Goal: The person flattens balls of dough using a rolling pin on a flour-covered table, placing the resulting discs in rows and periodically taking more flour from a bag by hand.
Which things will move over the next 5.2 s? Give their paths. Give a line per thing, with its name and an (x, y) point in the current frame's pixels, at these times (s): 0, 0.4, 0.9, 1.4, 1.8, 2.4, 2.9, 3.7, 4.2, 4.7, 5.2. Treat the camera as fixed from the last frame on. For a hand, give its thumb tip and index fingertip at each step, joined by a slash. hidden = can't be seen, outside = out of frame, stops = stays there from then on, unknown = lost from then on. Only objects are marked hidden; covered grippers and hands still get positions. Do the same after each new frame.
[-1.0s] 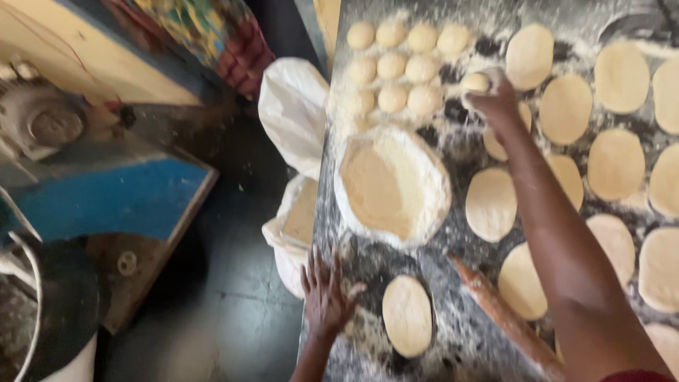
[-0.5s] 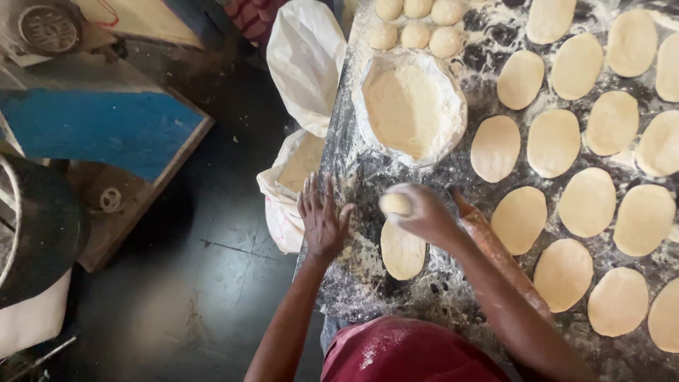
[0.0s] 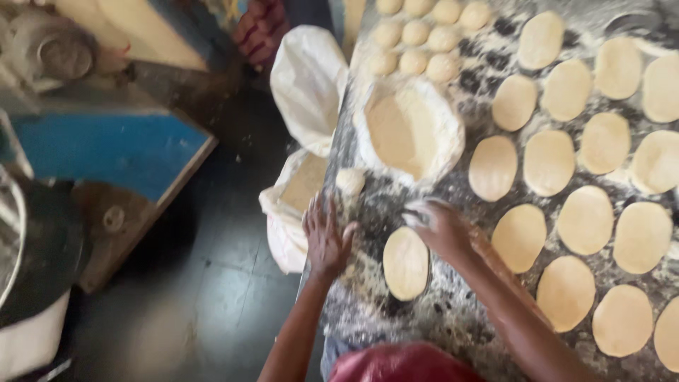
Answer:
round dough ball: (475, 15) (475, 15) (491, 25) (398, 234) (345, 219) stops
flat oval dough disc: (405, 263) (405, 263) (405, 263) (405, 263) (405, 263) (401, 263) (435, 258) outside (493, 20) stops
left hand: (355, 223)/(328, 195) (362, 221)/(334, 190) (364, 226)/(335, 194) (309, 211)/(280, 199) (323, 224)/(286, 203) (327, 224)/(296, 199) (327, 233)/(303, 208) (328, 245)/(303, 224) (326, 239)/(302, 216) (329, 228)/(303, 203) (330, 227)/(302, 202)
right hand: (410, 214)/(411, 198) (472, 60)/(488, 32) (479, 36)/(491, 17) (385, 242)/(392, 213) (402, 232)/(399, 205) (405, 254)/(404, 235) (444, 260)/(444, 218) (506, 3)/outside (488, 72)/(493, 47) (425, 222)/(429, 198) (466, 269)/(474, 231)

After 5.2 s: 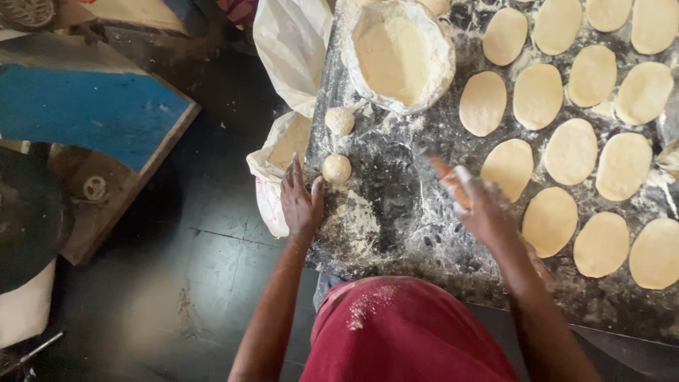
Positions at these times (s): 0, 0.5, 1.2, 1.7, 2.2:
round dough ball: (336, 168) (336, 168) (352, 159) (393, 69) (391, 77)
wooden rolling pin: (486, 212) (408, 252) stops
right hand: (455, 213)/(463, 177) (375, 260)/(360, 219) (356, 177)/(347, 154) (402, 64)/(396, 52) (405, 81)/(400, 80)

